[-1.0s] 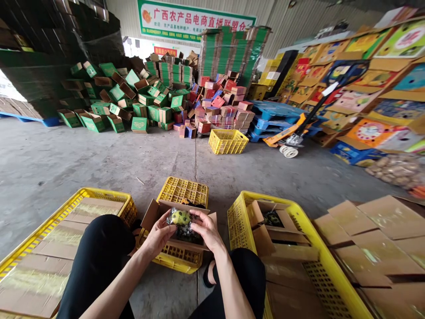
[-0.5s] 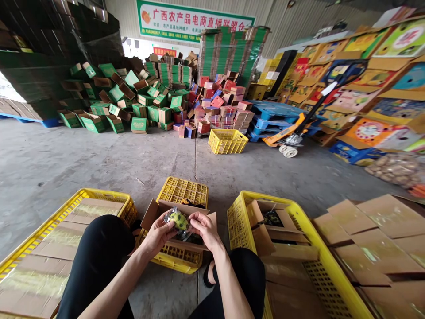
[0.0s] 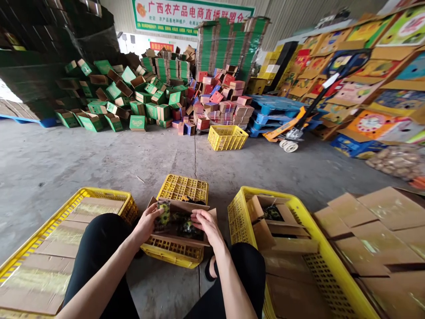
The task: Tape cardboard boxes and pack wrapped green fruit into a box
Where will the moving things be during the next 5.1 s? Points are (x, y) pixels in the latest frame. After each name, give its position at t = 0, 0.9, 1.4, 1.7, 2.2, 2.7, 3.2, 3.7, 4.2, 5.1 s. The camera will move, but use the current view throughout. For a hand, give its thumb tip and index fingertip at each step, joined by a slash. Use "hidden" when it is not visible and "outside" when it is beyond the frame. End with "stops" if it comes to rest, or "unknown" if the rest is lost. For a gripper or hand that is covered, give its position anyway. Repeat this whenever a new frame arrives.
plastic-wrapped green fruit: hidden hidden (178, 211) (180, 215) (179, 221) (174, 216) (175, 203) (175, 208) (181, 216) (176, 209)
left hand: (164, 209)/(165, 203) (179, 220)/(180, 218) (170, 206)/(167, 209) (173, 213)/(171, 209) (172, 214)/(173, 212) (164, 210)/(171, 208) (168, 201)/(171, 198) (171, 209)/(174, 200) (176, 212)/(181, 207) (168, 203)/(166, 207)
right hand: (195, 211)/(193, 212) (199, 208)/(197, 209) (195, 210)/(193, 212) (191, 215)/(190, 210) (189, 216)/(189, 214) (186, 211)/(189, 212) (184, 205)/(186, 209) (184, 205)/(187, 207) (192, 212)/(193, 213) (187, 208)/(189, 211)

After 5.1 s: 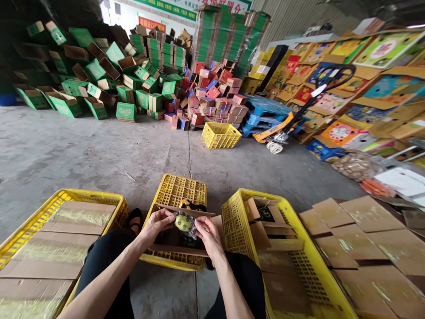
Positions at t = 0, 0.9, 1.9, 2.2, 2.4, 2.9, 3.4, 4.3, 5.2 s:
plastic-wrapped green fruit: hidden hidden (189, 226) (187, 225) (187, 224) (187, 220) (183, 228) (186, 222) (186, 218)
left hand: (175, 216)/(171, 219) (180, 228)/(180, 215) (178, 224)/(181, 217) (184, 223)/(187, 219) (182, 223)/(184, 214) (178, 212)/(179, 214) (179, 216)/(185, 226) (179, 219)/(181, 215) (181, 222)/(181, 214)
right hand: (197, 222)/(197, 222) (193, 230)/(189, 225) (191, 234)/(192, 227) (189, 231)/(189, 216) (195, 221)/(194, 219) (199, 214)/(197, 212) (196, 216)/(193, 214) (197, 216)/(195, 215) (196, 218)/(193, 212)

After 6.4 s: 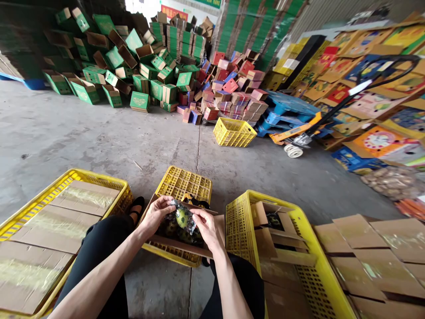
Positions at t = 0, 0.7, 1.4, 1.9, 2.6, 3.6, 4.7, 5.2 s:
plastic-wrapped green fruit: (183, 217) (178, 211) (181, 216) (169, 221) hidden hidden hidden hidden
left hand: (175, 207)/(173, 199) (177, 204)/(178, 203) (178, 217)/(181, 205) (166, 225)/(171, 216) (177, 219)/(181, 207) (179, 206)/(177, 212) (179, 208)/(182, 205) (180, 210)/(180, 211)
right hand: (192, 214)/(189, 212) (184, 226)/(179, 226) (191, 217)/(188, 214) (197, 220)/(191, 220) (198, 216)/(195, 221) (199, 212)/(200, 216) (198, 212)/(194, 219) (201, 210)/(197, 217)

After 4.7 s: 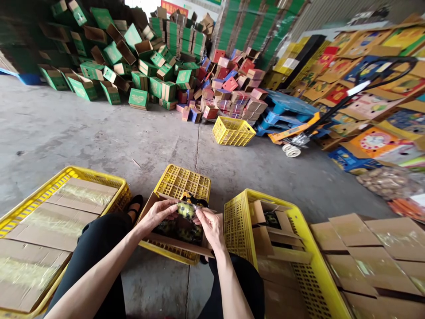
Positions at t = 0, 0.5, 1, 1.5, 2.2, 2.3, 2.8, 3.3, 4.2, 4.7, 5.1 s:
plastic-wrapped green fruit: (187, 211) (188, 209) (185, 210) (182, 208) (185, 207) (185, 208) (184, 211) (169, 219) hidden hidden hidden
left hand: (178, 206)/(181, 203) (179, 208)/(179, 209) (178, 207)/(182, 205) (176, 204)/(178, 202) (174, 200)/(177, 196) (175, 203)/(177, 199) (181, 219)/(184, 203) (170, 215)/(167, 214) (181, 210)/(184, 204) (178, 207)/(173, 211) (179, 204)/(172, 212)
right hand: (197, 211)/(193, 217) (200, 208)/(196, 215) (198, 209)/(198, 199) (194, 213)/(193, 202) (199, 208)/(194, 207) (198, 209)/(195, 206) (198, 209)/(195, 212) (194, 234)/(189, 234) (202, 217)/(200, 216) (196, 212)/(193, 206) (198, 208)/(195, 209)

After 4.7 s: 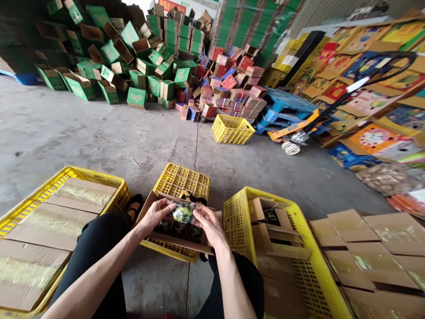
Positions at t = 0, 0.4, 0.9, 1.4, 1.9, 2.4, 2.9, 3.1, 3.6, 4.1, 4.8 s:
plastic-wrapped green fruit: (183, 213) (186, 214) (187, 211) (182, 209) (182, 210) (181, 208) (184, 211) (185, 213) (184, 215) (175, 217) hidden
left hand: (177, 205)/(172, 209) (178, 202)/(171, 210) (178, 207)/(176, 211) (174, 204)/(171, 209) (174, 203)/(172, 209) (175, 201)/(176, 199) (175, 201)/(179, 211) (178, 209)/(182, 205) (177, 208)/(180, 210) (176, 214)/(175, 208) (170, 225)/(174, 217)
right hand: (195, 209)/(192, 204) (197, 206)/(194, 207) (199, 204)/(196, 206) (190, 215)/(192, 202) (192, 219)/(191, 203) (192, 215)/(190, 203) (195, 209)/(192, 206) (196, 208)/(193, 210) (193, 208)/(190, 212) (200, 234)/(193, 234) unknown

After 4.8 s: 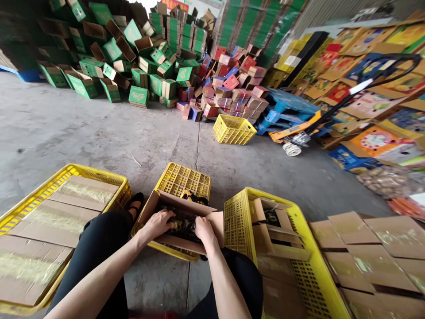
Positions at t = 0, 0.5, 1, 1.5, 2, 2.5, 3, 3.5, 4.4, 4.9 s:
left hand: (171, 224)/(175, 216) (175, 217)/(179, 213) (182, 207)/(187, 205) (180, 207)/(184, 208) (179, 204)/(182, 202) (179, 208)/(180, 206) (176, 200)/(182, 202) (179, 209)/(180, 200) (181, 214)/(184, 207) (181, 218)/(185, 204)

